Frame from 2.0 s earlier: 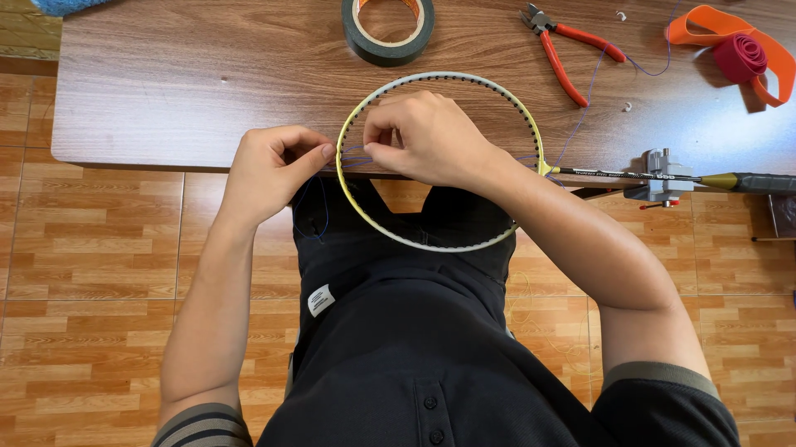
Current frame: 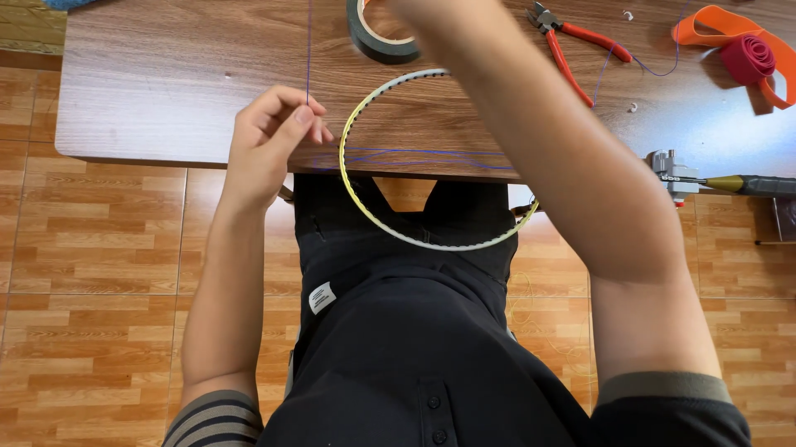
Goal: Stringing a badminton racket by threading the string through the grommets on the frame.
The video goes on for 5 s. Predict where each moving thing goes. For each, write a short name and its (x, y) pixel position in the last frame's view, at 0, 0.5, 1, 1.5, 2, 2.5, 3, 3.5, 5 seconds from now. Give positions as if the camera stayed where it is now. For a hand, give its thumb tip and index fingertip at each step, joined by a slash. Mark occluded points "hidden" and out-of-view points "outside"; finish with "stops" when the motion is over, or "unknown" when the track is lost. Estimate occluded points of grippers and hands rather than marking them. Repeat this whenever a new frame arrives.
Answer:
thin blue racket string: (373, 153) (376, 154) (379, 161) (313, 165) (300, 189) (327, 159) (369, 158) (368, 157) (409, 163)
left hand: (307, 111)/(317, 112) (297, 103)/(303, 101) (294, 93)/(299, 57) (210, 171)/(237, 58) (276, 140)/(282, 143) (284, 131)/(286, 121) (304, 145)/(304, 138) (309, 142)/(309, 140) (383, 127)/(381, 110)

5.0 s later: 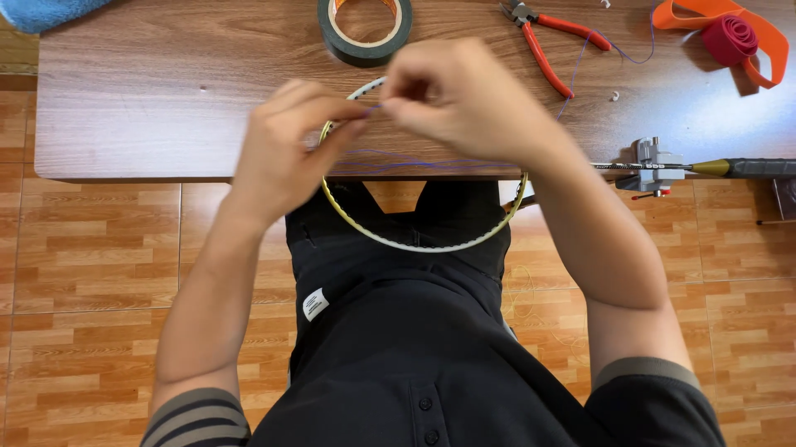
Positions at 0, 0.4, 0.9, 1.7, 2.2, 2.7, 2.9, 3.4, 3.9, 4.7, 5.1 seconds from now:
thin blue racket string: (392, 161) (338, 157) stops
left hand: (363, 126)/(359, 109) (498, 135)/(496, 129) (480, 151)/(474, 156) (493, 155)/(481, 157) (486, 149)/(480, 152) (492, 146)/(496, 143) (485, 145)/(484, 148) (483, 159)/(479, 158) (483, 149)/(481, 151) stops
right hand: (390, 114)/(399, 108) (528, 119)/(528, 114) (533, 119)/(535, 116) (525, 125)/(528, 123) (530, 133)/(528, 126) (528, 148)/(523, 137) stops

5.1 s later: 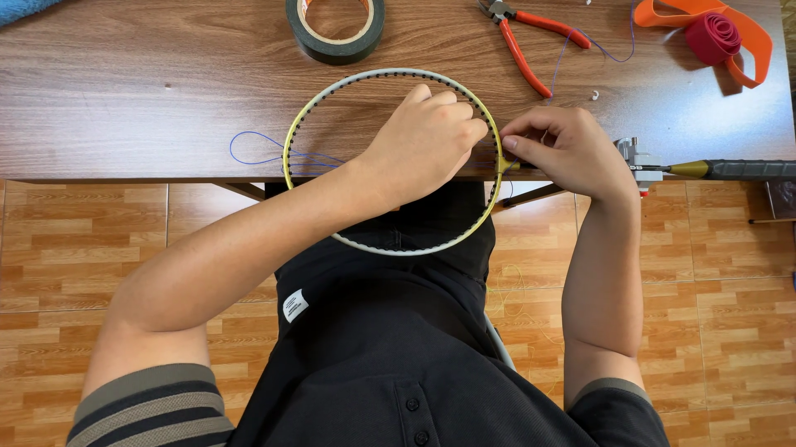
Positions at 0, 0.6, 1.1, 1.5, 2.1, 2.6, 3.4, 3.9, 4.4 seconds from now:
thin blue racket string: (321, 159) (319, 158) (318, 157) (318, 157) (319, 157) (320, 157) (523, 135) (413, 156) (398, 152)
left hand: (465, 143)/(463, 146) (465, 144)/(464, 145) (466, 143)/(464, 145) (465, 143)/(463, 145) (467, 144)/(466, 145) (469, 143)/(470, 144) (505, 128)/(498, 118) (416, 101)/(414, 80) (272, 168)/(278, 164)
right hand: (508, 144)/(507, 134) (508, 143)/(506, 134) (507, 143)/(506, 133) (508, 143)/(506, 133) (508, 142)/(506, 133) (510, 143)/(508, 135) (574, 102)/(575, 104) (523, 115)/(529, 116) (535, 107)/(539, 113)

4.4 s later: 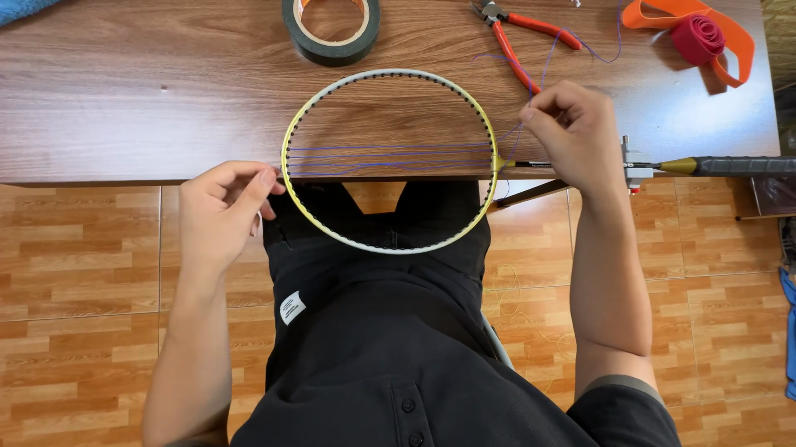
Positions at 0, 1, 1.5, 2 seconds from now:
left hand: (267, 171)/(273, 168) (273, 163)/(277, 174) (135, 156)/(143, 173) (133, 187)/(154, 200)
right hand: (525, 111)/(530, 117) (507, 123)/(511, 126) (537, 113)/(543, 117) (619, 88)/(618, 94)

